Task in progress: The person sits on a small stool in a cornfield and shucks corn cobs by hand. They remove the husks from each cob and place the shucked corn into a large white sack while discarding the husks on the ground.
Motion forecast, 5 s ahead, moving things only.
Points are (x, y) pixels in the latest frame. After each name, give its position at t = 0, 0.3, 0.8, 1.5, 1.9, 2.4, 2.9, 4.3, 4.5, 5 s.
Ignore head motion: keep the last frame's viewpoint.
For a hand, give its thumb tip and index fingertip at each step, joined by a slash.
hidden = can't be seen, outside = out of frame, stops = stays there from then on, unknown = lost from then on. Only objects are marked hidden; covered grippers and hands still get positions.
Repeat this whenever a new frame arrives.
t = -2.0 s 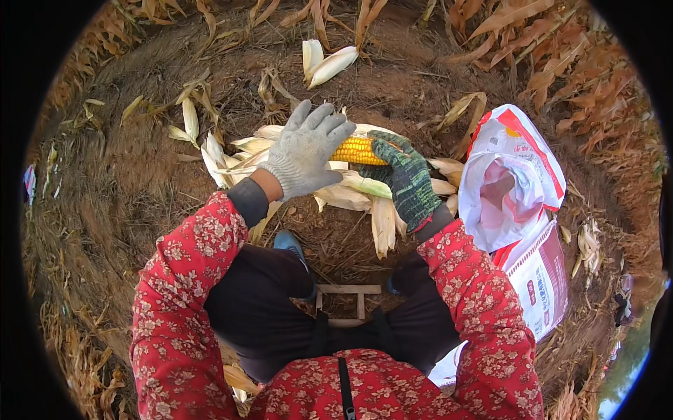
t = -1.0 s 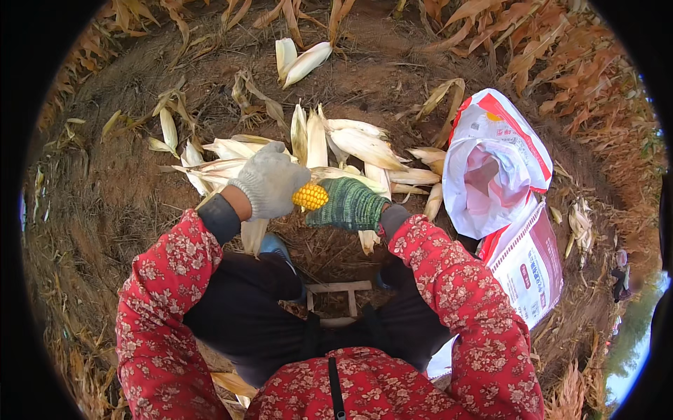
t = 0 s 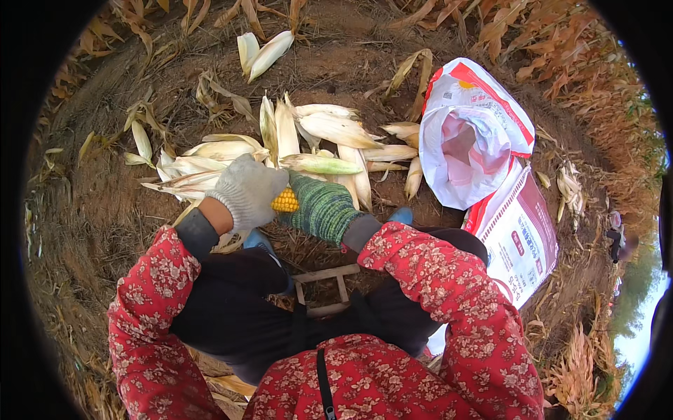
short yellow corn cob: (276, 196) (276, 187) (302, 218) (454, 150) stops
long ear of corn: (413, 177) (413, 177) (413, 177) (413, 177) (413, 177) (413, 177) (413, 177) (372, 157) (326, 166) (248, 167)
cream-husked ear of corn: (405, 132) (405, 132) (405, 132) (405, 132) (405, 132) (395, 124) (390, 116) (290, 131) stops
bunch of dry corn husks: (191, 184) (189, 176) (181, 209) (164, 258) (158, 280) stops
white and red sack: (475, 134) (475, 134) (475, 134) (475, 134) (475, 134) (468, 128) (464, 126) (471, 130) stops
left hand: (267, 205)/(265, 189) (261, 194)/(259, 174) (194, 166)/(186, 158) (236, 234)/(243, 200) (256, 277)/(260, 249) (257, 268)/(266, 234) (266, 255)/(276, 219) (270, 259)/(269, 234) (268, 236)/(270, 199) (256, 155)/(270, 155)
right hand: (282, 221)/(286, 181) (284, 215)/(290, 189) (301, 202)/(290, 211) (452, 152)/(446, 148) (408, 174)/(407, 176) (405, 138)/(414, 126) (398, 128)/(398, 117) (395, 166)/(397, 178) (353, 159)/(346, 173) (293, 151)/(281, 172)

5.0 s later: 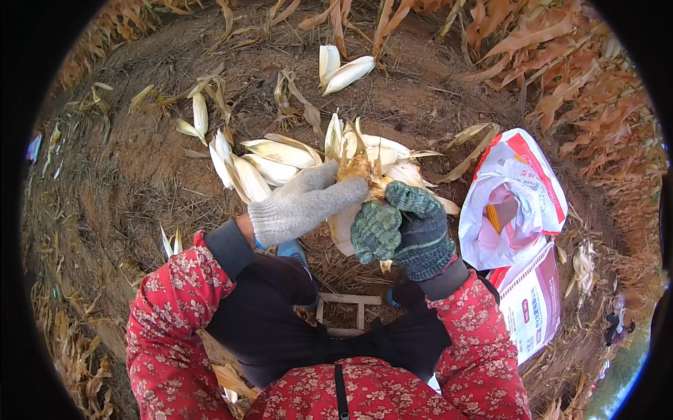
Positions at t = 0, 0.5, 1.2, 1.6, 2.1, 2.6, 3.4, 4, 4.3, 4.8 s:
long ear of corn: (352, 194) (314, 174) (326, 164) (311, 169) (288, 165) (354, 194) (446, 162) (415, 182) (429, 171) (408, 181)
left hand: (359, 185)/(361, 185) (306, 119)/(319, 135) (327, 115)/(334, 125) (324, 130)/(319, 134) (296, 117)/(294, 128) (371, 158)/(370, 163) (320, 117)/(334, 136) (369, 190)/(369, 153) (378, 213)/(361, 183) (388, 208)/(379, 163)
right hand: (389, 191)/(375, 207) (362, 271)/(350, 258) (351, 229)/(359, 196) (355, 253)/(351, 226) (350, 306)/(347, 269) (346, 237)/(358, 205) (457, 168)/(447, 154) (408, 204)/(403, 185) (436, 182)/(421, 163) (374, 218)/(386, 189)

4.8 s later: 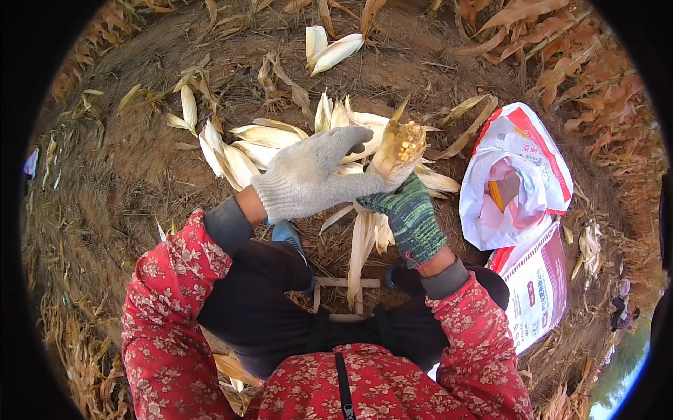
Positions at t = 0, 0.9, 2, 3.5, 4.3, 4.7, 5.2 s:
long ear of corn: (396, 157) (417, 155) (372, 163) (360, 170) (422, 138) (408, 143) (401, 143)
left hand: (369, 187)/(360, 139) (262, 139)/(257, 122) (347, 168)/(341, 166) (345, 148)/(348, 133) (325, 237)/(334, 223) (365, 196)/(371, 143) (363, 194)/(352, 166)
right hand: (359, 198)/(372, 167) (387, 184)/(386, 167) (364, 182)/(370, 157) (356, 181)/(350, 158) (424, 141)/(421, 127) (398, 146)/(407, 131) (362, 176)/(367, 156)

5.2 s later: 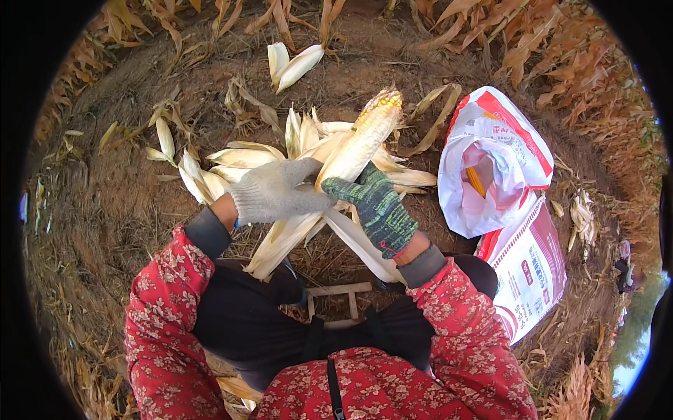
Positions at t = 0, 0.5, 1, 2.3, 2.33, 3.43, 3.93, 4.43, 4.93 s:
long ear of corn: (360, 145) (336, 151) (325, 150) (313, 222) (314, 222) (321, 224) (362, 151) (374, 147) (349, 149)
left hand: (328, 200)/(317, 175) (315, 156)/(312, 137) (303, 155)/(304, 148) (304, 200)/(311, 192) (301, 200)/(307, 193) (323, 209)/(314, 207) (307, 238)/(304, 218) (326, 215)/(322, 194) (329, 155)/(316, 157)
right hand: (326, 183)/(330, 163) (308, 198)/(321, 176) (307, 196)/(324, 172) (313, 242)/(308, 216) (312, 247)/(306, 222) (359, 218)/(344, 201) (376, 192)/(384, 148) (366, 189)/(366, 161) (346, 172)/(331, 165)

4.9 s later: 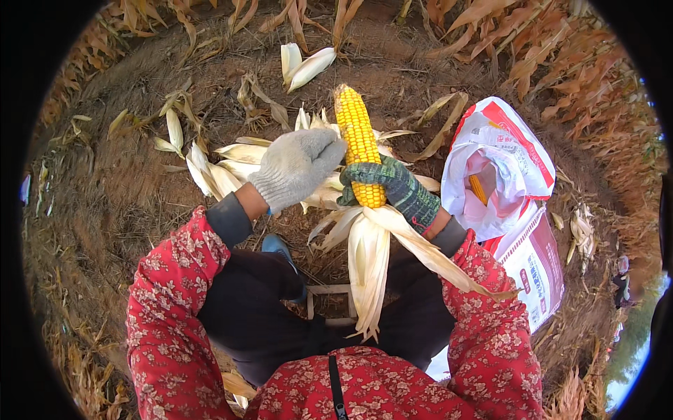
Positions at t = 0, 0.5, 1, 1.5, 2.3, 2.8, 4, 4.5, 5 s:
long ear of corn: (360, 147) (329, 123) (317, 121) (354, 114) (297, 184) (283, 180) (387, 230) (481, 181) (481, 181)
bunch of pale corn husks: hidden hidden hidden hidden hidden (378, 254) (203, 193) (209, 191) (209, 191)
left hand: (342, 151)/(328, 152) (349, 148)/(342, 135) (322, 126)/(315, 110) (277, 208)/(278, 190) (302, 187)/(312, 171) (294, 174)/(313, 150) (305, 211)/(303, 189) (297, 202)/(296, 178) (311, 296)/(318, 270)
right hand: (356, 169)/(341, 162) (335, 184)/(354, 125) (309, 194)/(317, 167) (350, 177)/(360, 149) (338, 212)/(347, 187) (354, 234)/(338, 220) (388, 212)/(378, 223) (406, 182)/(401, 186) (397, 199)/(400, 198)

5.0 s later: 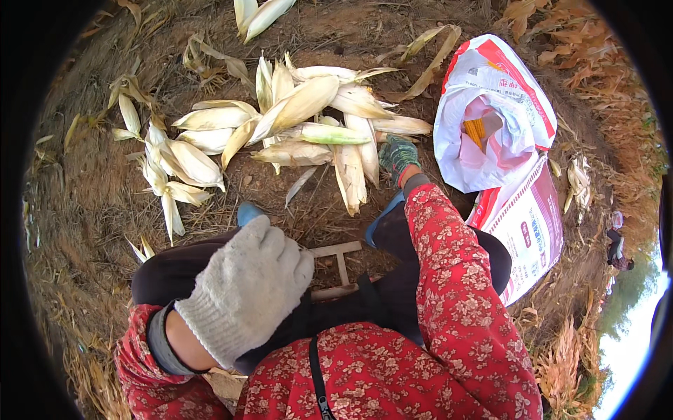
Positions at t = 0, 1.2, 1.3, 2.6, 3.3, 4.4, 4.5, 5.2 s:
green-husked ear of corn: (331, 134) (299, 132) (297, 130) (345, 112) (292, 130) (319, 130) (308, 137) (305, 120)
left hand: (286, 293)/(289, 263) (235, 84)/(248, 105) (237, 82)/(247, 101) (296, 242)/(288, 219) (262, 97)/(261, 112) (271, 168)/(260, 145) (288, 154)/(275, 126) (256, 86)/(276, 103)
right hand: (381, 147)/(384, 145) (317, 198)/(332, 165) (307, 196)/(322, 167) (343, 82)/(331, 85) (288, 161)/(298, 121) (310, 157)/(319, 127) (299, 169)/(304, 138) (285, 155)/(283, 118)

